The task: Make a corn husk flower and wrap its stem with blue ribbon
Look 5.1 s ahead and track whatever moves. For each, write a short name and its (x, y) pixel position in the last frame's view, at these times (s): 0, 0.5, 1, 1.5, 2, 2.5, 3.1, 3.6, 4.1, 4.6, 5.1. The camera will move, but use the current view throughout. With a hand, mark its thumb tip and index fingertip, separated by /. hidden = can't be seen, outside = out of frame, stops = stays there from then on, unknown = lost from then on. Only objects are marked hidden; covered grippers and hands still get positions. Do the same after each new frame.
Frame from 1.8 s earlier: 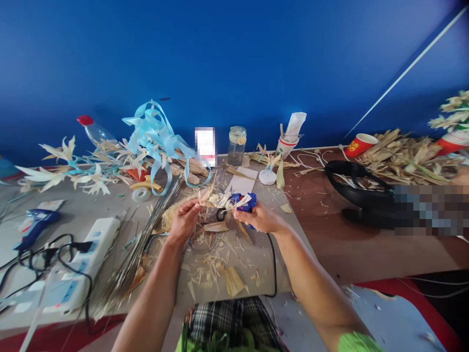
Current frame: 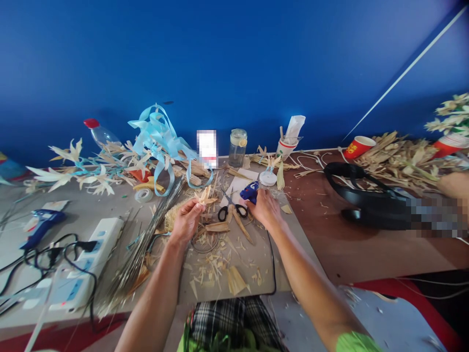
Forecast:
corn husk flower: (207, 198) (218, 205) (220, 202) (221, 203) (221, 204) (223, 205) (221, 206) (220, 205) (219, 204) (219, 203) (223, 204)
left hand: (202, 205)/(201, 205) (213, 212)/(215, 211) (213, 210)/(215, 205) (214, 210)/(215, 197) (214, 210)/(216, 204) (216, 211)/(219, 206) (216, 211)/(217, 209) (214, 211)/(216, 208) (213, 209)/(213, 207) (214, 208)/(214, 208) (218, 210)/(217, 208)
right hand: (248, 202)/(257, 195) (228, 200)/(224, 206) (231, 196)/(228, 201) (230, 197)/(229, 203) (229, 200)/(230, 207) (229, 201)/(230, 209) (227, 202)/(228, 209) (227, 202)/(225, 209) (229, 199)/(224, 206) (218, 211)/(219, 207) (217, 210)/(221, 208)

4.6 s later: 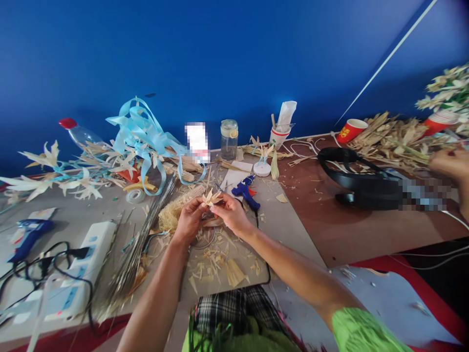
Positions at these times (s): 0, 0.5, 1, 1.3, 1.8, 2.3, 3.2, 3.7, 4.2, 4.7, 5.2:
corn husk flower: (212, 198) (216, 199) (213, 201) (215, 205) (217, 212) (215, 209) (213, 208) (210, 209) (213, 207) (216, 214) (210, 201)
left hand: (208, 205)/(208, 204) (212, 206)/(210, 203) (210, 205)/(210, 204) (214, 208)/(213, 207) (215, 212)/(215, 211) (213, 212)/(214, 210) (212, 211)/(212, 208) (208, 212)/(209, 209) (211, 211)/(212, 207) (213, 216)/(214, 213) (207, 207)/(207, 204)
right hand: (211, 207)/(212, 202) (210, 207)/(214, 204) (221, 199)/(216, 194) (219, 198)/(219, 202) (220, 202)/(224, 208) (225, 197)/(218, 204) (223, 201)/(226, 203) (225, 199)/(222, 208) (222, 201)/(220, 203) (221, 206)/(227, 210) (226, 196)/(220, 200)

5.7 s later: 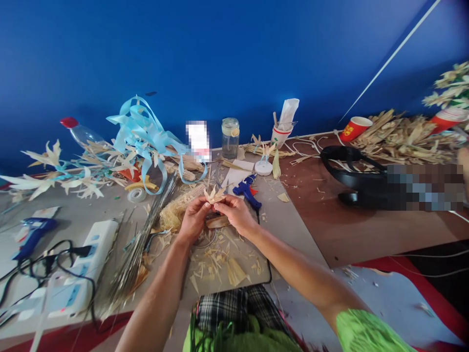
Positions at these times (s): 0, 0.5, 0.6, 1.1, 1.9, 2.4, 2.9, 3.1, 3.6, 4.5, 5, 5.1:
corn husk flower: (214, 197) (212, 195) (211, 194) (210, 197) (209, 200) (205, 199) (209, 204) (208, 204) (196, 192) (200, 190) (194, 189) (195, 189)
left hand: (210, 204)/(212, 201) (207, 203)/(208, 203) (205, 203)/(207, 203) (206, 202)/(207, 203) (208, 204)/(207, 204) (205, 203)/(202, 202) (208, 205)/(205, 205) (208, 206)/(204, 205) (198, 200)/(194, 197) (202, 200)/(202, 198) (196, 197)/(199, 199) (197, 198)/(198, 199)
right hand: (214, 205)/(213, 205) (214, 208)/(210, 206) (214, 209)/(209, 205) (216, 206)/(212, 205) (218, 204)/(221, 209) (224, 196)/(221, 203) (229, 193)/(222, 200) (227, 193)/(222, 201) (220, 206)/(217, 209) (215, 209)/(215, 209) (217, 207)/(217, 209) (218, 205)/(218, 209)

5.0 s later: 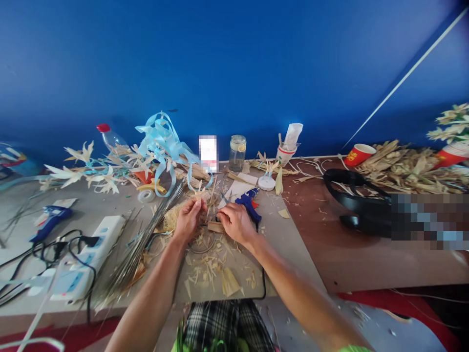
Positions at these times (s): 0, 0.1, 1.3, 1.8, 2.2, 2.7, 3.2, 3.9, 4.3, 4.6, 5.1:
corn husk flower: (200, 195) (201, 195) (223, 203) (240, 191) (240, 192) (241, 191) (240, 192) (240, 193) (237, 193) (235, 195) (232, 195)
left hand: (201, 202)/(203, 205) (202, 203)/(202, 205) (220, 216)/(218, 216) (210, 207)/(208, 213) (200, 203)/(196, 207) (201, 204)/(201, 209) (205, 206)/(203, 213) (208, 209)/(206, 214) (207, 208)/(205, 212) (198, 202)/(199, 196) (167, 170)/(158, 164)
right hand: (219, 215)/(218, 217) (220, 213)/(219, 216) (218, 211)/(218, 214) (235, 198)/(236, 202) (236, 198)/(235, 201) (237, 198)/(236, 201) (235, 199)/(234, 203) (235, 199)/(234, 202) (231, 201)/(230, 203) stops

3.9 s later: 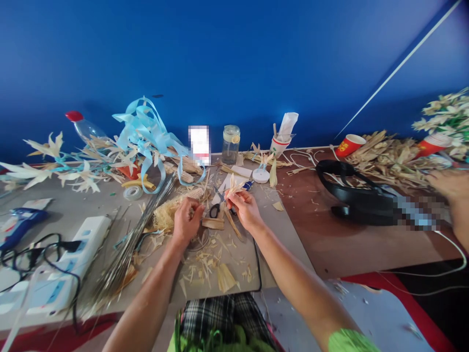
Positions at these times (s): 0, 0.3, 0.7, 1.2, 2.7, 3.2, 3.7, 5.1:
corn husk flower: (234, 188) (231, 188) (229, 190) (226, 190) (238, 194) (247, 194) (226, 231) (221, 199)
light blue ribbon: (149, 136) (149, 136) (149, 136) (147, 139) (164, 153) stops
left hand: (201, 206)/(199, 211) (199, 205)/(197, 208) (190, 198)/(190, 192) (153, 165)/(142, 158) (207, 215)/(216, 207) (205, 191)/(214, 193) (190, 175)/(187, 166) (214, 206)/(217, 202)
right hand: (229, 195)/(228, 198) (225, 197)/(224, 199) (224, 198)/(222, 199) (225, 197)/(224, 202) (239, 198)/(236, 199) (254, 200)/(245, 202) (236, 245)/(232, 246) (220, 207)/(218, 209)

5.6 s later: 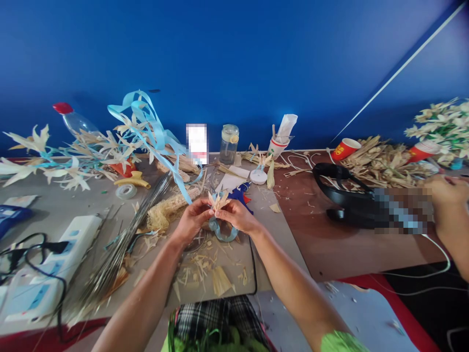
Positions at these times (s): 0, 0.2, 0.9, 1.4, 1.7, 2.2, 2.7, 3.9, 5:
corn husk flower: (218, 201) (221, 203) (217, 206) (228, 194) (222, 195) (202, 200) (206, 199) (195, 195) (193, 194)
left hand: (215, 211)/(214, 206) (213, 209)/(211, 211) (212, 206)/(211, 205) (210, 203)/(208, 202) (210, 204)/(208, 204) (212, 205)/(211, 208) (213, 206)/(213, 207) (206, 202)/(199, 209) (201, 201)/(195, 209)
right hand: (215, 213)/(214, 212) (214, 215)/(217, 215) (211, 219)/(214, 217) (220, 203)/(218, 200) (221, 204)/(220, 210) (215, 207)/(214, 209) (217, 203)/(216, 207) (232, 191)/(230, 190) unknown

